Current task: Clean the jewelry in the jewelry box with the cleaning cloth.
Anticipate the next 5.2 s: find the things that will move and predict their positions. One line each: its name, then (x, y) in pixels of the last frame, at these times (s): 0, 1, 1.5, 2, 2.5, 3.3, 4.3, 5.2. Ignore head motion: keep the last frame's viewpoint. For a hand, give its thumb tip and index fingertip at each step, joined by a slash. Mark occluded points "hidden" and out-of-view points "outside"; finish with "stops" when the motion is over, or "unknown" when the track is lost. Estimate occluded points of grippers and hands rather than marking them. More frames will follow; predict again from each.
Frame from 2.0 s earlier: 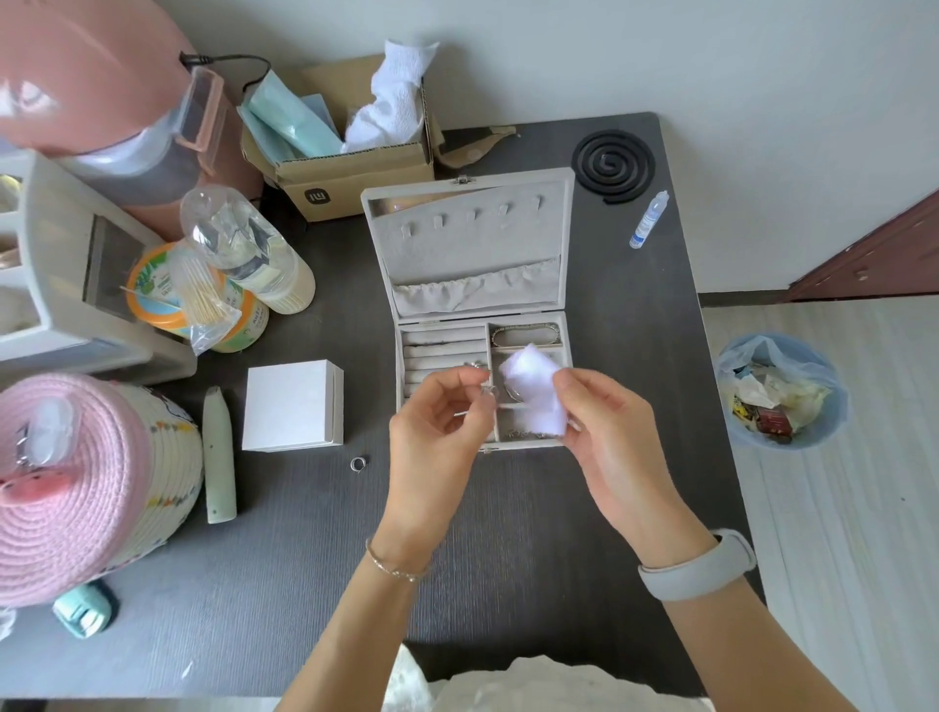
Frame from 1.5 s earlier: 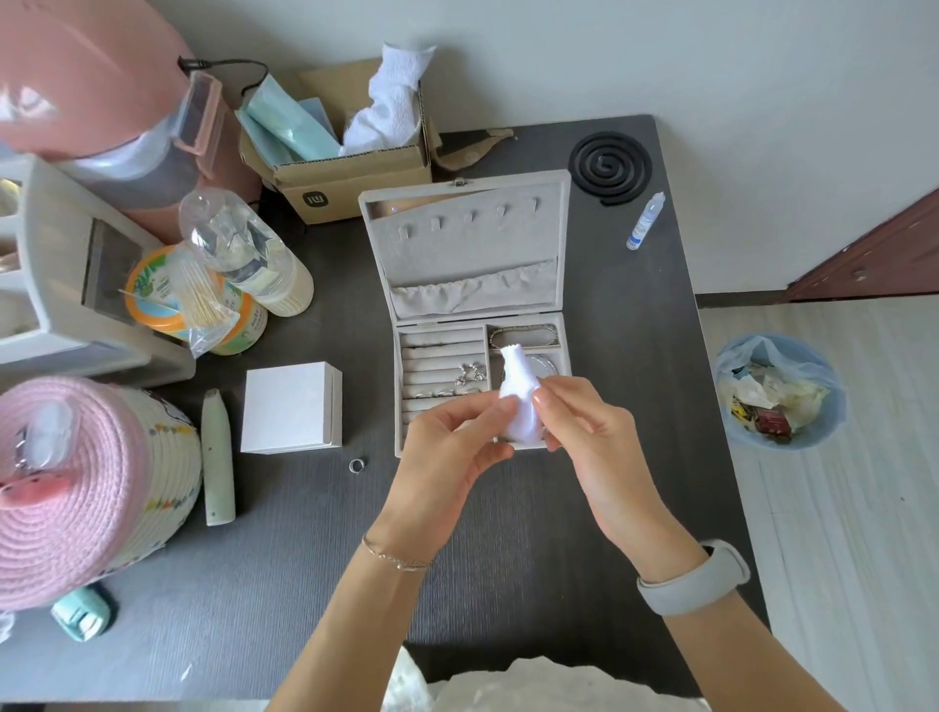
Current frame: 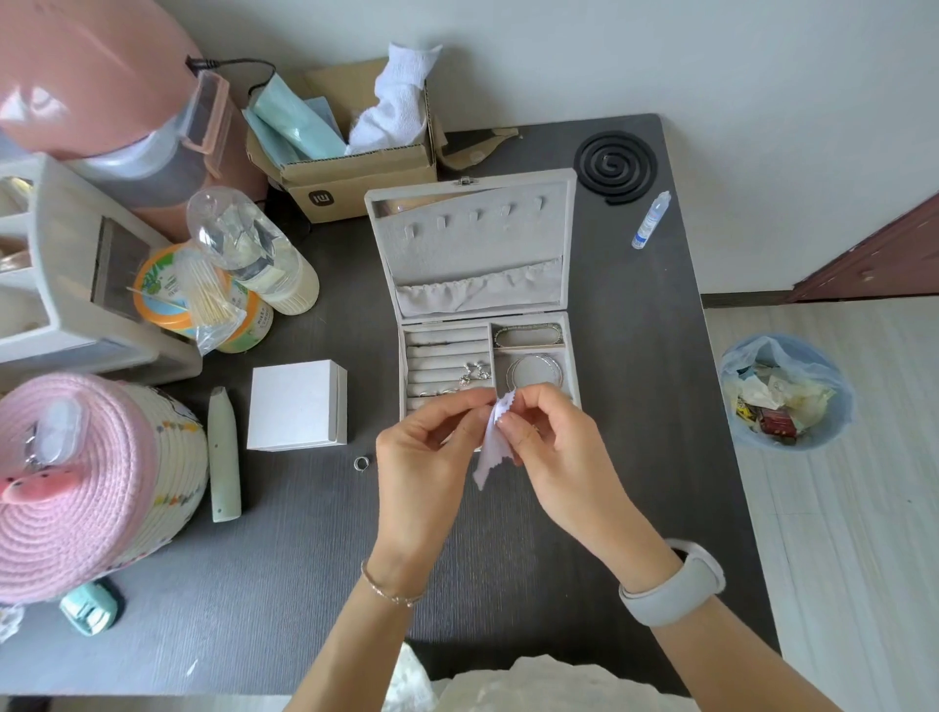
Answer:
pale lavender cleaning cloth: (494, 437) (507, 426) (516, 428) (586, 394) (571, 390) (528, 443) (541, 440) (548, 450)
silver dangling earring: (469, 373) (469, 373) (469, 373) (463, 376) (457, 379) hidden (511, 412) (390, 476)
left hand: (488, 408)/(500, 394) (412, 452)/(415, 446) (338, 459)/(335, 448) (463, 367)/(466, 363) (467, 367)/(468, 361) (508, 411)/(511, 407) (507, 414)/(519, 412) (384, 468)/(383, 473)
right hand: (494, 411)/(494, 411) (529, 409)/(524, 421) (538, 405)/(530, 413) (573, 371)/(563, 373) (583, 383)/(572, 416) (517, 417)/(499, 409) (529, 405)/(522, 429) (542, 415)/(536, 434)

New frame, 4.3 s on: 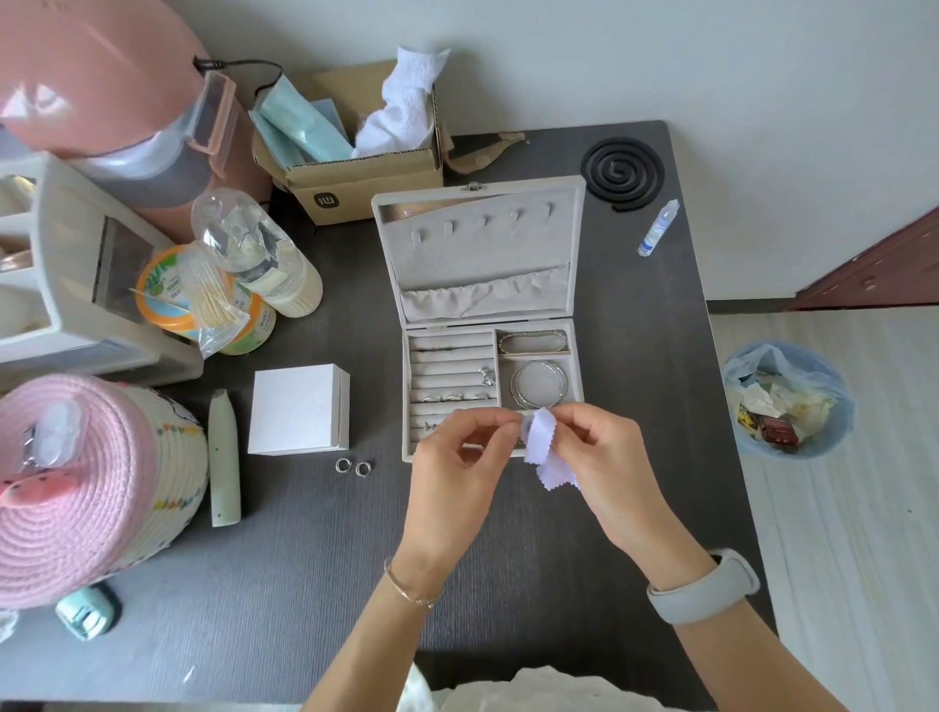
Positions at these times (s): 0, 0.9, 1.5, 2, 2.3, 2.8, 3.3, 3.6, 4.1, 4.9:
pale lavender cleaning cloth: (547, 451) (553, 460) (558, 443) (587, 427) (611, 400) (545, 439) (537, 433) (543, 443) (534, 455) (539, 447)
silver dangling earring: (522, 426) (394, 485) (366, 486) stops
silver dangling earring: (487, 374) (487, 374) (487, 374) (500, 375) (509, 375) (519, 399) (533, 432) hidden hidden hidden
left hand: (513, 424)/(526, 423) (386, 475)/(385, 480) (445, 416)/(447, 398) (479, 378)/(478, 374) (508, 382)/(503, 386) (534, 411)/(533, 414) (536, 414)/(533, 422) (522, 406)/(518, 415) (535, 419)/(549, 403) (521, 432)/(526, 442)
right hand: (535, 415)/(529, 440) (548, 424)/(542, 443) (555, 420)/(562, 448) (635, 396)/(564, 391) (612, 386)/(585, 396) (546, 423)/(500, 409) (557, 460)/(497, 402) (529, 441)/(500, 403) (525, 415)/(515, 424) (528, 421)/(517, 432)

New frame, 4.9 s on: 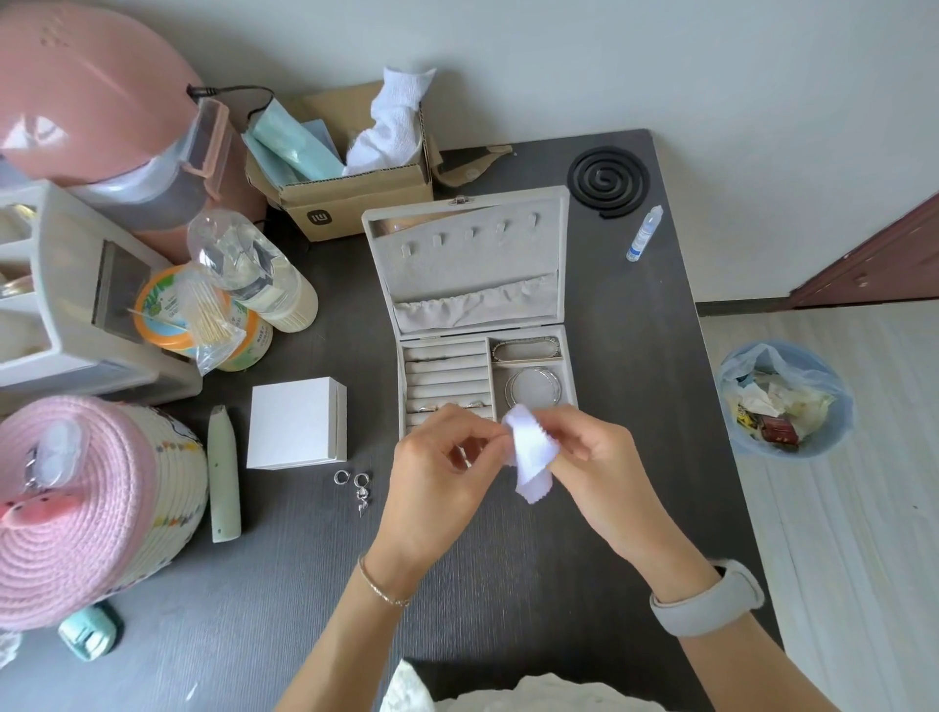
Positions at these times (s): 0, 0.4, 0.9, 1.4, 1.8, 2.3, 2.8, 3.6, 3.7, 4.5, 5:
pale lavender cleaning cloth: (530, 452) (528, 476) (527, 475) (533, 465) (540, 453) (532, 442) (512, 440) (522, 429) (520, 434) (528, 427) (533, 427)
silver dangling earring: hidden (491, 465) (339, 532) hidden hidden hidden (343, 513) stops
silver ring: (423, 408) (423, 408) (423, 408) (423, 408) (439, 410) (462, 414) (492, 419) (500, 415) (501, 414) hidden hidden
left hand: (511, 438)/(516, 447) (478, 460)/(484, 471) (335, 526)/(344, 536) (406, 431)/(407, 418) (419, 403)/(425, 403) (418, 399)/(421, 402) (488, 425)/(496, 426) (499, 422)/(510, 420) (497, 417)/(505, 417) (513, 420)/(519, 419) (510, 423)/(519, 423)
right hand: (518, 427)/(508, 438) (515, 443)/(510, 448) (517, 441)/(515, 476) (528, 432)/(527, 458) (537, 422)/(534, 446) (531, 409)/(524, 426) (497, 415)/(491, 427) (506, 407)/(514, 442) (502, 415)/(506, 437) (509, 413)/(514, 444) (508, 421)/(521, 450)

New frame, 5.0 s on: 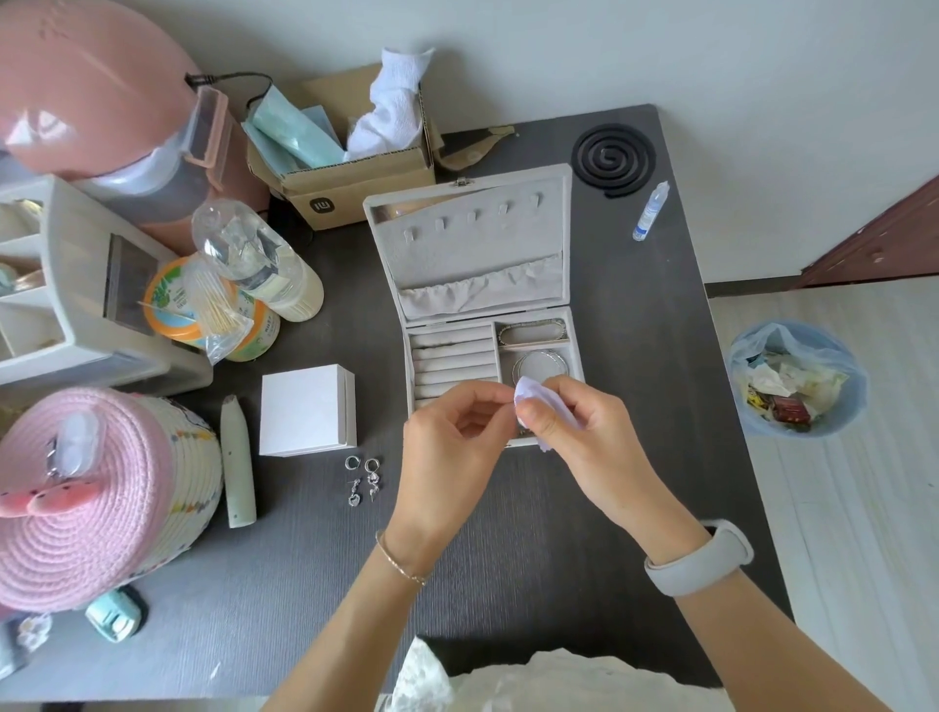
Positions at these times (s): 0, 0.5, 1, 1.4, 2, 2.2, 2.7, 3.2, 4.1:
pale lavender cleaning cloth: (541, 405) (520, 421) (524, 429) (520, 425) (552, 419) (548, 425) (556, 418) (558, 416) (544, 422)
left hand: (518, 403)/(527, 402) (498, 394)/(507, 394) (514, 406)/(517, 394) (514, 406)/(521, 402) (380, 493)/(386, 490) (372, 499)/(376, 494) (454, 408)/(455, 393) (443, 374)/(453, 378) (531, 426)/(539, 421)
right hand: (516, 400)/(529, 428) (514, 406)/(505, 399) (512, 394)/(519, 424) (521, 406)/(514, 425) (564, 401)/(573, 438) (559, 405)/(567, 440) (573, 401)/(570, 437) (575, 401)/(573, 438) (531, 406)/(534, 436)

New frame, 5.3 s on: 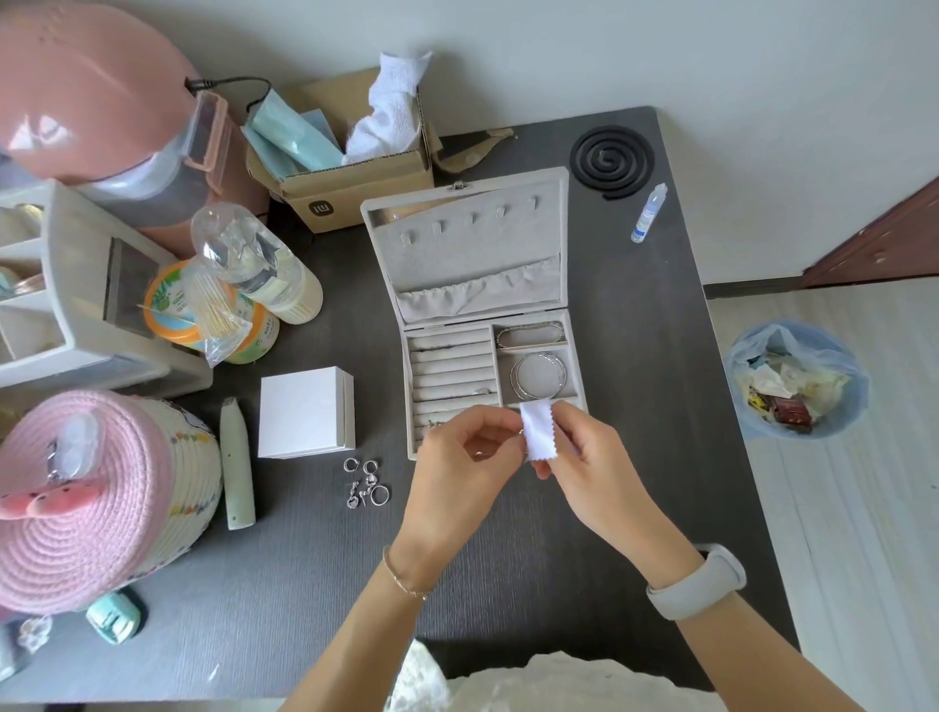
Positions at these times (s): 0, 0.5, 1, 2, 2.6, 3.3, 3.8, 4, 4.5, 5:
pale lavender cleaning cloth: (537, 429) (535, 431) (535, 433) (541, 446) (526, 461) (570, 436) (568, 407) (531, 449) (524, 461) (547, 455)
silver ring: (521, 432) (512, 416) (518, 444) hidden (339, 491) stops
thin silver ring: (483, 391) (483, 391) (483, 391) (483, 391) (483, 391) (498, 401) (509, 409) hidden hidden hidden
left hand: (518, 441)/(532, 433) (519, 429)/(519, 422) (513, 431)/(524, 423) (430, 459)/(433, 461) (324, 490)/(331, 483) (470, 396)/(472, 384) (498, 405)/(506, 402) (517, 430)/(527, 429) (508, 437)/(521, 437) (529, 436)/(535, 435)
right hand: (525, 417)/(536, 458) (524, 423)/(528, 445) (529, 428)/(523, 439) (534, 435)/(530, 458) (532, 438)/(508, 448) (583, 414)/(587, 436) (580, 394)/(575, 400) (532, 417)/(523, 430) (524, 440)/(510, 435) (530, 420)/(542, 459)

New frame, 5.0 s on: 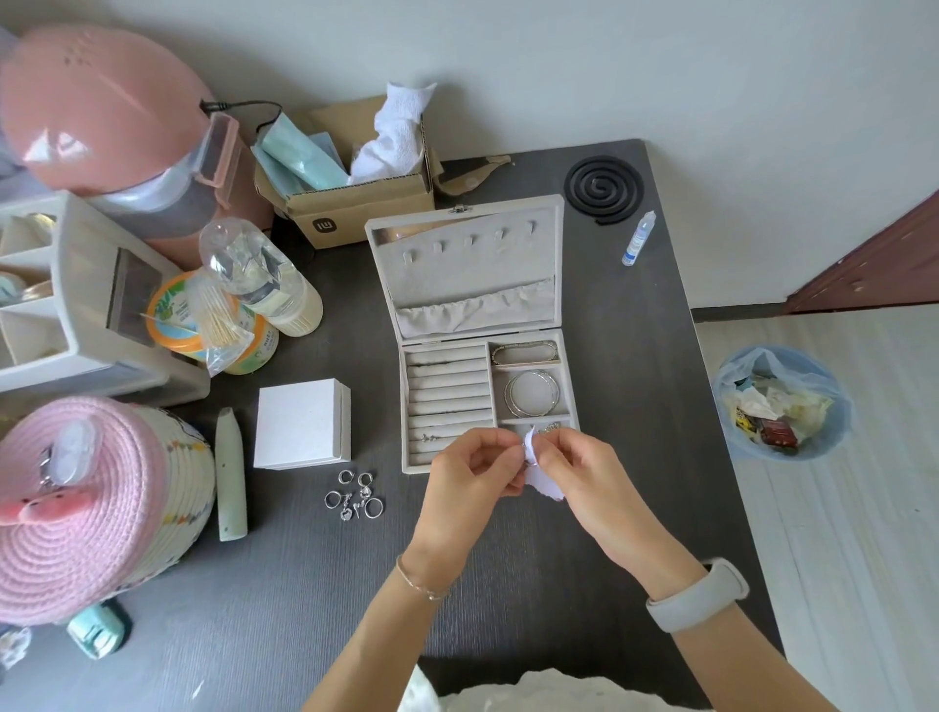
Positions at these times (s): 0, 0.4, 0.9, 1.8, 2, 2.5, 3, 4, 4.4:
pale lavender cleaning cloth: (540, 467) (533, 460) (529, 466) (534, 470) (534, 473) (534, 485) (522, 469) (542, 466) (551, 463)
left hand: (523, 448)/(529, 447) (525, 442)/(531, 443) (517, 447)/(524, 450) (517, 455)/(525, 454) (525, 459)/(534, 457) (514, 474)/(526, 466) (507, 467)/(513, 472) (394, 481)/(389, 468) (423, 441)/(424, 438)
right hand: (524, 433)/(535, 471) (522, 437)/(520, 451) (514, 451)/(516, 459) (527, 452)/(522, 460) (521, 451)/(519, 464) (513, 458)/(530, 488) (520, 454)/(520, 477) (544, 441)/(544, 482) (559, 445)/(562, 485)

